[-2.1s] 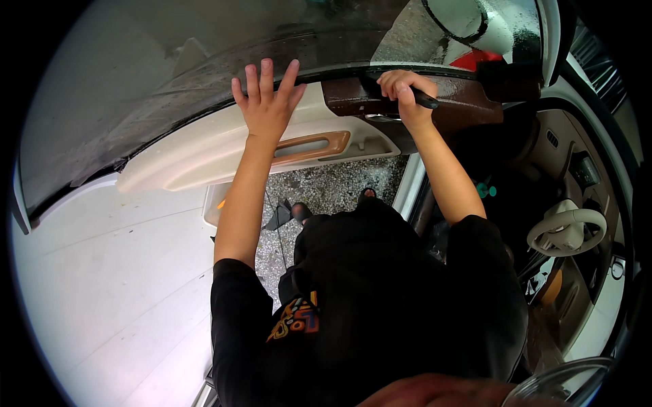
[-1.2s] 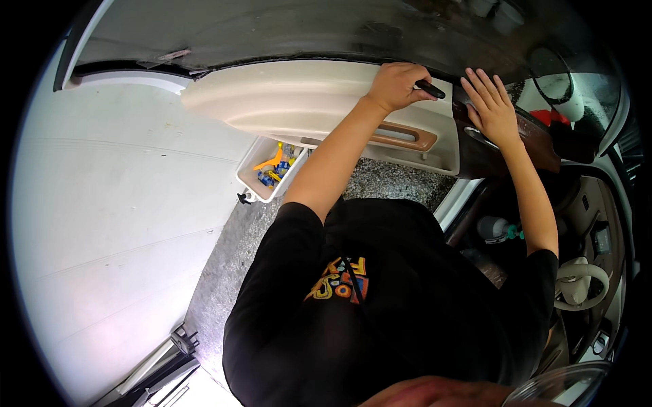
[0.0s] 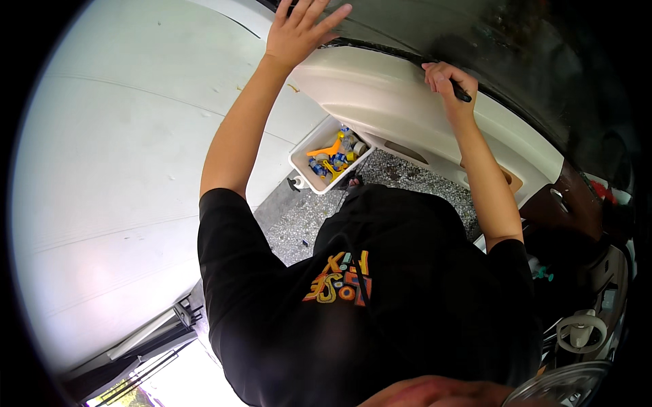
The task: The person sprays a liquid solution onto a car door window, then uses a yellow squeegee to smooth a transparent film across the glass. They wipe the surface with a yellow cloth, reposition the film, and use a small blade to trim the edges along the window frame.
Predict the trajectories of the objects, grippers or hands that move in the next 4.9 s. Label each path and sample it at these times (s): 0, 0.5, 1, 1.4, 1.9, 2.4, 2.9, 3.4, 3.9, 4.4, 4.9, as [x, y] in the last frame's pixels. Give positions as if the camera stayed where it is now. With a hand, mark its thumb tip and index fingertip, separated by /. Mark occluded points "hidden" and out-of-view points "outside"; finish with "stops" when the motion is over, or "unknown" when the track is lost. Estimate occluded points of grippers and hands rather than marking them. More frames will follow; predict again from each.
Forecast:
black-handled scraper tool: [455, 88] [400, 71] [388, 66] [361, 65] [355, 63] [356, 50] [382, 70] [385, 71] [382, 74] stops
left hand: [332, 33]/[345, 7] [340, 27]/[353, 7] [347, 25]/[359, 5] [346, 53]/[328, 31] [366, 73]/[365, 57] [346, 48]/[352, 40] [383, 66]/[350, 32] [352, 58]/[332, 31] [340, 35]/[314, 9] [342, 37]/[314, 10] [345, 57]/[334, 33]
right hand: [434, 74]/[439, 87] [377, 61]/[385, 72] [362, 58]/[370, 68] [340, 68]/[352, 62] [368, 18]/outside [358, 55]/[332, 29] [361, 55]/[364, 65] [363, 55]/[366, 65] [362, 59]/[365, 67] [361, 62]/[364, 69] [358, 63]/[363, 70]

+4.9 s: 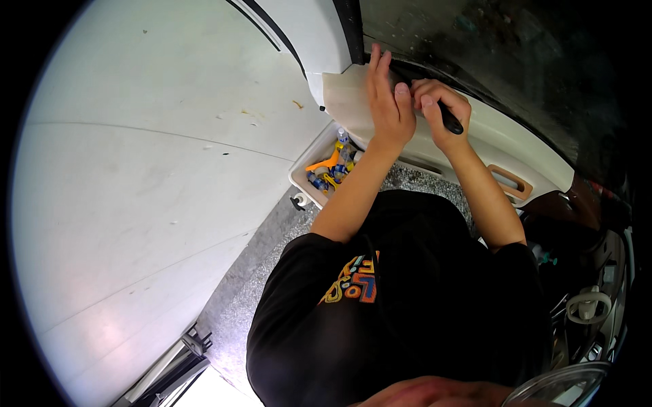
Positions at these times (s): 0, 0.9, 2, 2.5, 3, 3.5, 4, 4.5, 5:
black-handled scraper tool: [445, 115] [460, 113] [427, 82] [501, 122] [515, 135] [441, 98] [413, 85] [417, 96] [423, 94]
left hand: [406, 87]/[388, 55] [417, 82]/[391, 59] [450, 102]/[441, 86] [517, 135]/[504, 120] [532, 159]/[514, 131] [462, 119]/[445, 95] [433, 108]/[419, 83] [437, 122]/[422, 89] [446, 109]/[427, 90]
right hand: [422, 97]/[425, 105] [437, 92]/[437, 104] [509, 124]/[486, 104] [528, 151]/[528, 133] [514, 153]/[519, 127] [465, 123]/[464, 87] [441, 82]/[413, 52] [421, 58]/[380, 35] [438, 61]/[400, 37]

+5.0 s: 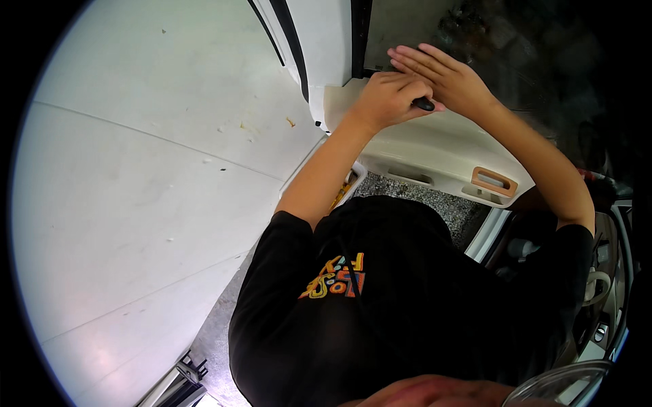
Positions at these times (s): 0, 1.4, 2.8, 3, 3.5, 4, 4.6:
black-handled scraper tool: [419, 102] [377, 211] [522, 210] [514, 264] [499, 338] [516, 358] [500, 320]
left hand: [439, 113]/[422, 98] [395, 219]/[383, 205] [528, 229]/[521, 222] [528, 279]/[535, 264] [452, 258]/[449, 252] [455, 256]/[450, 253] [435, 247]/[431, 245]
right hand: [427, 73]/[396, 53] [433, 87]/[431, 61] [529, 217]/[544, 202] [500, 266]/[503, 260] [494, 334]/[490, 341] [514, 357]/[517, 361] [512, 313]/[513, 314]

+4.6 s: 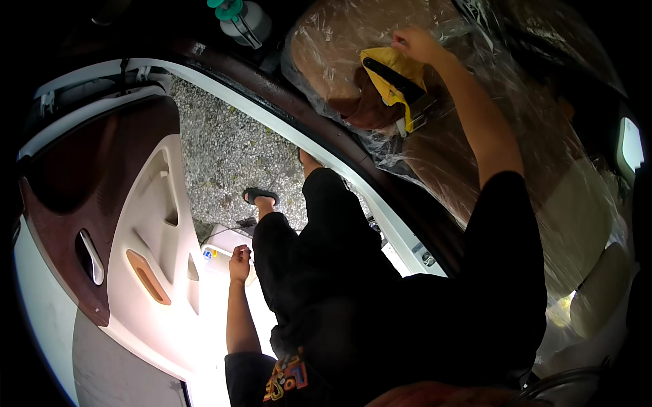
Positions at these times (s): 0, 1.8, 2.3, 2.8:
yellow squeegee: [406, 112] outside outside outside
right hand: [394, 46]/[399, 41] outside outside/[191, 404] unknown

